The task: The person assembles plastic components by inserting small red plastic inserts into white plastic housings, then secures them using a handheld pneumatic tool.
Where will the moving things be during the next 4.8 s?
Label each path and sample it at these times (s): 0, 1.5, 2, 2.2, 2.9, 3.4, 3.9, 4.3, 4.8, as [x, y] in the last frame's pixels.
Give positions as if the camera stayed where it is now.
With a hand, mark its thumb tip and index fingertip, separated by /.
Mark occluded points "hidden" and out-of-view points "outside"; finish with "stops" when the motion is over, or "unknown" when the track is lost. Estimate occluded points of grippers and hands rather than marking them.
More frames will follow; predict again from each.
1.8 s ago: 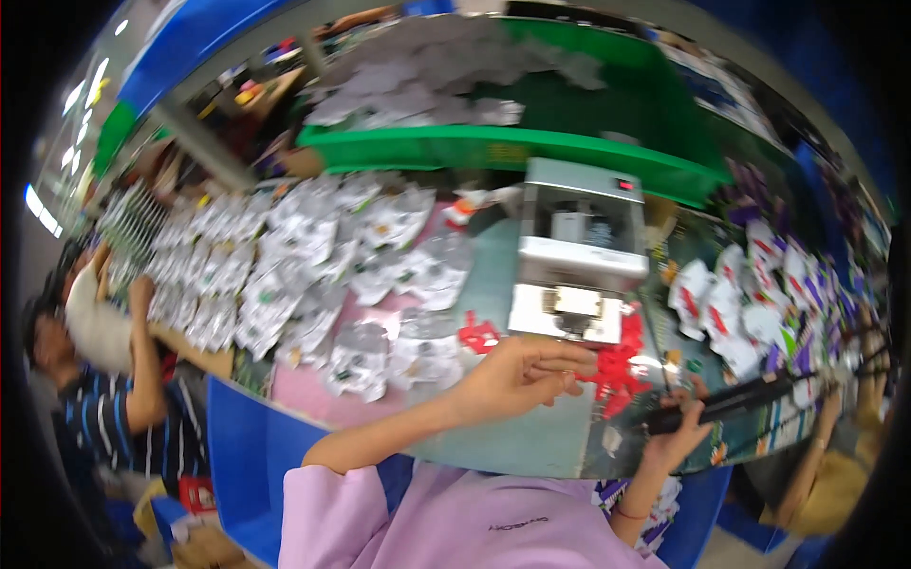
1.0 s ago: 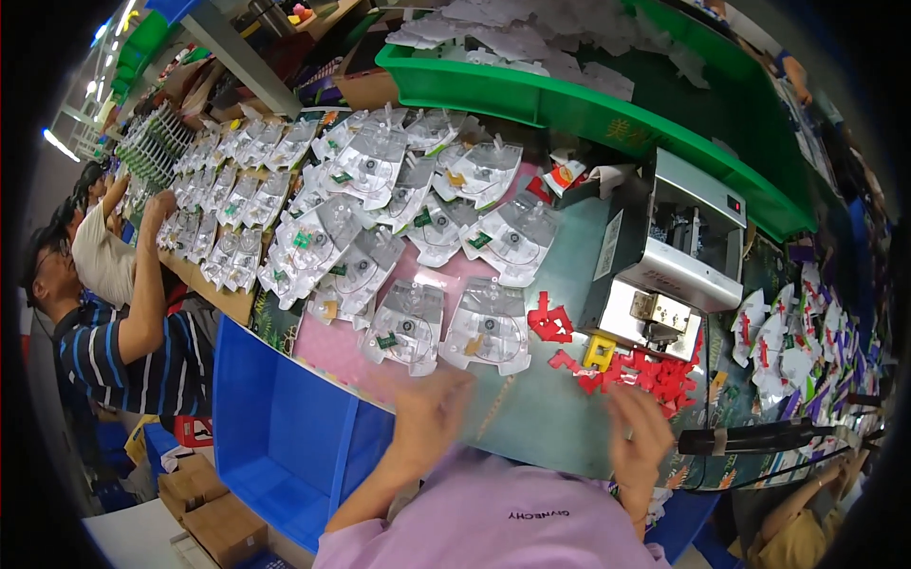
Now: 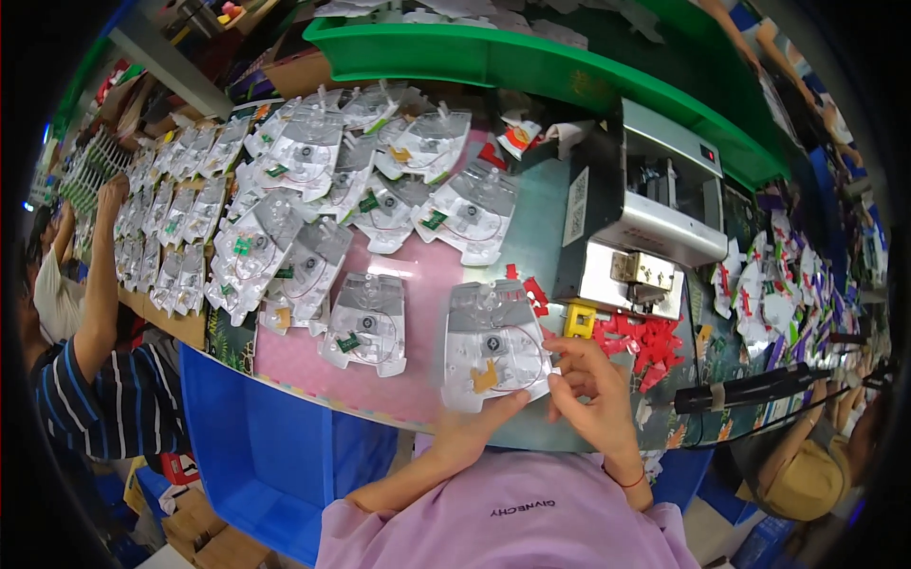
white plastic housing with wired circuit board: [494, 346] [574, 438] [581, 423] [578, 421] [500, 371] [508, 372] [490, 360] [503, 368] [523, 376]
small red plastic insert: hidden hidden hidden hidden hidden [670, 382] [604, 428] stops
left hand: [521, 397]/[512, 368] [574, 483]/[583, 452] [569, 465]/[578, 440] [572, 461]/[578, 437] [513, 418]/[516, 375] [521, 418]/[521, 376] [506, 407]/[507, 365] [514, 418]/[514, 373] [531, 422]/[524, 396]
right hand: [554, 384]/[550, 348] [600, 476]/[609, 461] [576, 503]/[573, 500] [571, 499]/[567, 495] [666, 405]/[676, 382] [651, 393]/[651, 370] [633, 407]/[633, 396] [614, 393]/[616, 385] [613, 406]/[620, 398]

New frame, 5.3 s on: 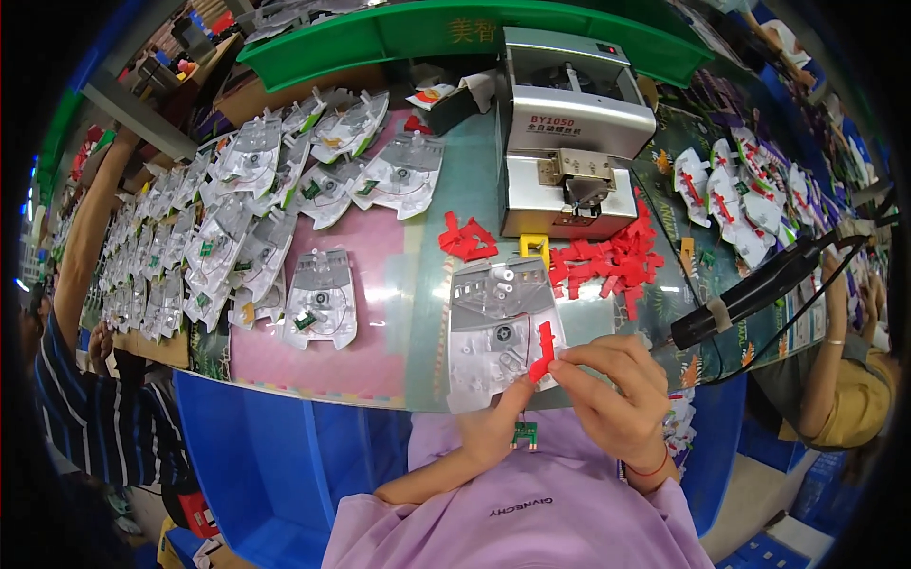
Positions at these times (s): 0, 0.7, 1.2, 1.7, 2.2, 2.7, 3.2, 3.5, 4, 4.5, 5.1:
white plastic housing with wired circuit board: [504, 334] [511, 345] [499, 342] [450, 389] [492, 440] [495, 422] [536, 444] [541, 433] [551, 392] [543, 356] [509, 321]
small red plastic insert: [542, 353] [531, 351] [517, 355] [450, 407] [483, 453] [485, 440] [529, 452] [530, 441] [541, 410] [528, 381] [503, 345]
small red plastic insert: [500, 276] [500, 276] [500, 276] [500, 276] [493, 277] [502, 328] [519, 429] [521, 417] [540, 367] [527, 342] [501, 316]
left hand: [523, 376]/[521, 368] [532, 394]/[537, 371] [502, 378]/[497, 360] [432, 406]/[424, 358] [466, 449]/[485, 404] [472, 431]/[488, 388] [516, 439]/[538, 406] [522, 417]/[533, 393] [521, 392]/[539, 351] [510, 366]/[508, 315] [478, 332]/[470, 292]
right hand: [569, 379]/[563, 368] [560, 401]/[553, 367] [538, 404]/[526, 377] [575, 370]/[571, 354] [529, 311]/[518, 298] [517, 330]/[513, 316] [541, 419]/[535, 410] [537, 409]/[540, 401] [560, 332]/[546, 319] [581, 16]/outside outside

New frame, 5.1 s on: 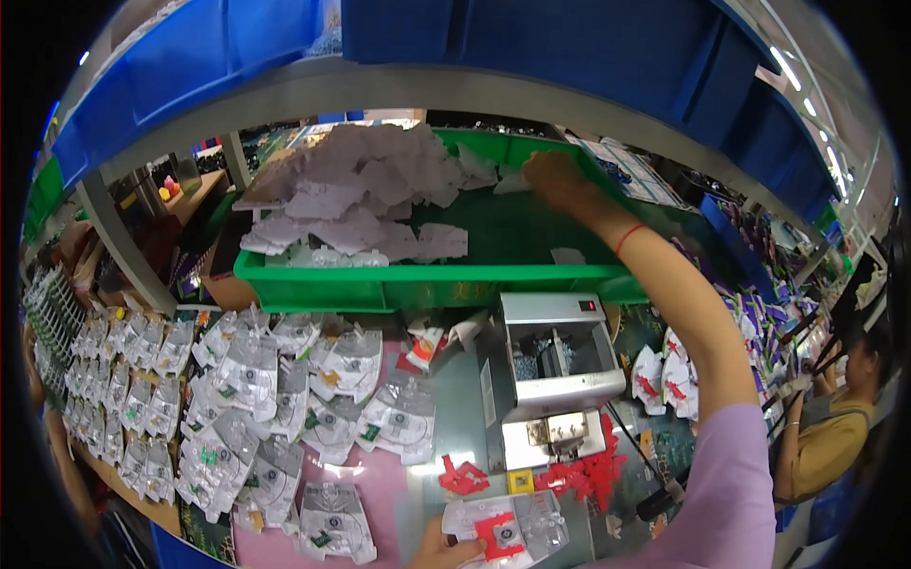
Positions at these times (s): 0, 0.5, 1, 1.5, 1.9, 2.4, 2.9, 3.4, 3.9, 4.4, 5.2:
white plastic housing with wired circuit board: [505, 532] [509, 547] [528, 551] [543, 550] [565, 556] [575, 555] [573, 557] [575, 557] [566, 563] outside [551, 565]
small red plastic insert: [503, 551] [510, 561] [542, 559] [549, 562] [568, 568] [581, 568] outside outside outside outside hidden
small red plastic insert: [494, 523] [496, 538] [527, 540] [539, 542] [559, 547] [572, 546] [567, 547] [569, 548] [561, 553] [544, 559] [547, 563]
white plastic cover plate: [514, 179] [587, 465] [590, 546] [588, 547] [603, 553] [610, 550] [604, 550] [601, 548] [595, 556] [590, 566] [586, 559]
left hand: [483, 546]/[467, 509] [490, 560]/[491, 528] [523, 559]/[527, 529] [535, 557]/[541, 530] [557, 562]/[566, 533] [569, 560]/[577, 536] [567, 560]/[578, 537] [570, 561]/[579, 535] outside/[568, 541] outside/[545, 547] outside/[553, 537]
right hand: [542, 190]/[538, 179] [652, 414]/[643, 413] [622, 531]/[610, 497] [625, 523]/[617, 503] [628, 535]/[621, 529] [633, 536]/[630, 529] [627, 539]/[628, 532] [627, 540]/[627, 534] [616, 552]/[610, 524] outside/[579, 537] outside/[563, 543]

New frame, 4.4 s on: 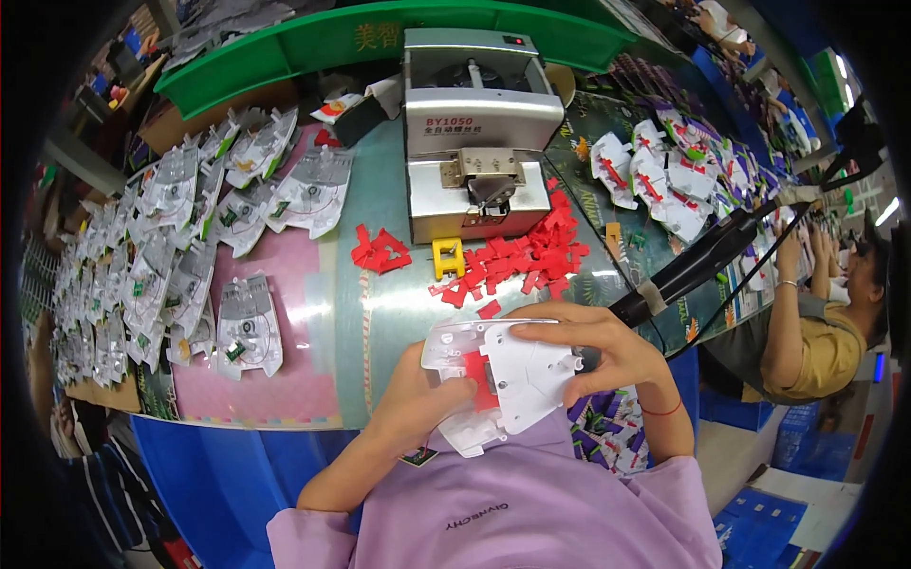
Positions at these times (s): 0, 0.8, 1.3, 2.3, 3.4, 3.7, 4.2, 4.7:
white plastic housing with wired circuit board: [487, 381] [485, 376] [455, 361] [436, 328] [435, 328] [441, 338] [445, 334] [466, 343]
small red plastic insert: [474, 364] [476, 369] [437, 349] [420, 324] [425, 319] [428, 321] [432, 322] [454, 331]
white plastic cover plate: [528, 374] [520, 364] [491, 352] [466, 318] [465, 312] [473, 325] [473, 318] [495, 333]
black hanging power screwdriver: [689, 266] [689, 266] [689, 266] [719, 131] [701, 270] [711, 301] [725, 191] [652, 111]
left hand: [473, 384]/[480, 350] [487, 392]/[488, 335] [473, 367]/[460, 329] [456, 335]/[442, 298] [457, 333]/[438, 305] [463, 341]/[448, 304] [462, 335]/[454, 305] [478, 350]/[476, 318]
right hand: [562, 417]/[518, 333] [519, 402]/[499, 341] [641, 332]/[655, 293] [520, 194]/[524, 150] [516, 324]/[512, 300] [525, 328]/[527, 304] [530, 205]/[549, 190] [497, 224]/[515, 220]

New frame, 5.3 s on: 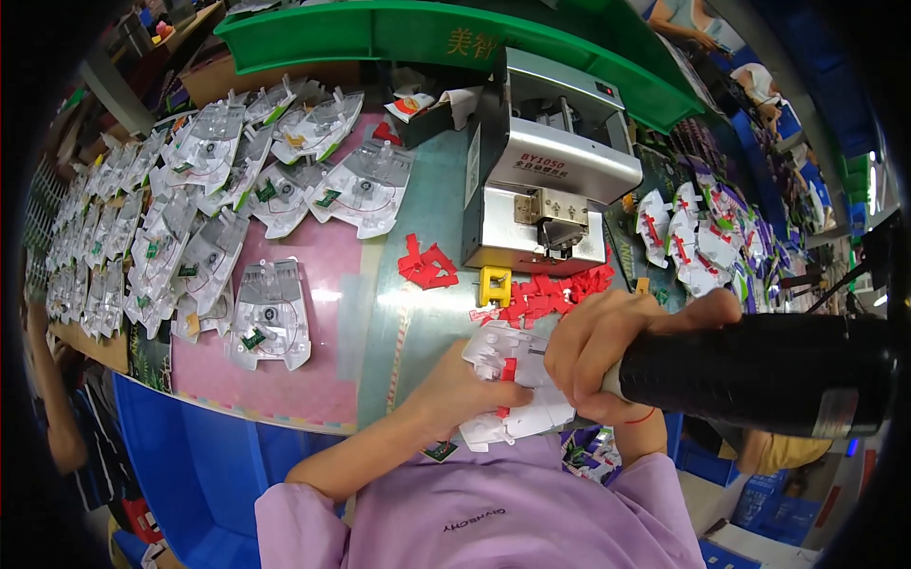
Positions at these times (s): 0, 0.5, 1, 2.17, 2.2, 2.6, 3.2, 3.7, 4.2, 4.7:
white plastic housing with wired circuit board: [514, 381] [512, 369] [484, 352] [495, 353] [498, 354] [502, 370] [561, 418] [768, 315] hidden hidden
small red plastic insert: [508, 370] [502, 358] [473, 341] [484, 343] [485, 344] hidden hidden hidden hidden hidden
white plastic cover plate: [541, 384] [538, 360] [510, 343] [524, 340] [526, 341] [530, 365] [587, 414] [758, 330] hidden hidden
black hanging power screwdriver: [747, 373] [769, 316] [737, 211] [711, 357] [716, 352] [688, 309] [687, 298] stops
left hand: [531, 395]/[532, 360] [523, 384]/[524, 352] [498, 359]/[491, 332] [516, 358]/[505, 331] [514, 360]/[503, 333] [513, 392]/[517, 329] [558, 435]/[592, 389] [543, 434]/[558, 373] [515, 415]/[530, 368] [469, 407]/[489, 369]
right hand: [576, 386]/[644, 302] [609, 319]/[637, 285] [580, 245]/[591, 248] [595, 431]/[608, 384] [600, 430]/[603, 391] [656, 325]/[682, 288] [612, 406]/[603, 388] [765, 343]/[762, 331] [756, 311]/[772, 304] [663, 400]/[680, 399]

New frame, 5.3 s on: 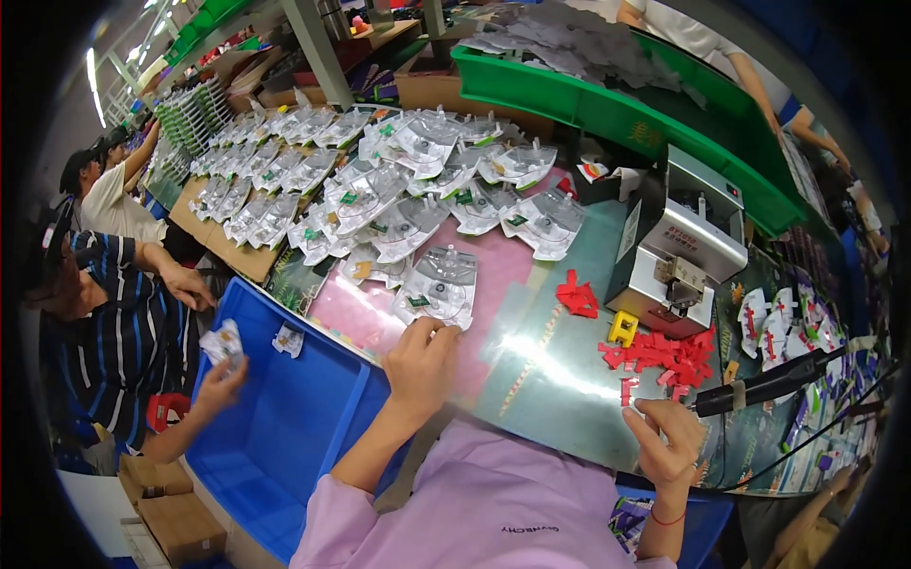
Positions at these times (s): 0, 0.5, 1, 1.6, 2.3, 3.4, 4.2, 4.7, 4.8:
white plastic housing with wired circuit board: [438, 287] [581, 365] [615, 388] [630, 374] [616, 383] [546, 334] [571, 353] stops
small red plastic insert: [628, 388] [628, 388] [628, 388] [628, 388] [628, 388] [628, 388] [619, 413] stops
left hand: [452, 341]/[454, 333] [530, 431]/[551, 423] [586, 435]/[591, 402] [610, 434]/[615, 402] [598, 433]/[608, 414] [548, 372]/[553, 343] [570, 396]/[564, 357] unknown
right hand: [648, 425]/[630, 413] [630, 396]/[642, 342] [655, 386]/[660, 345] [625, 433]/[632, 408] [600, 479]/[608, 472] [669, 419]/[673, 410] [629, 419]/[634, 413] [634, 414]/[636, 396] [632, 417]/[633, 401]

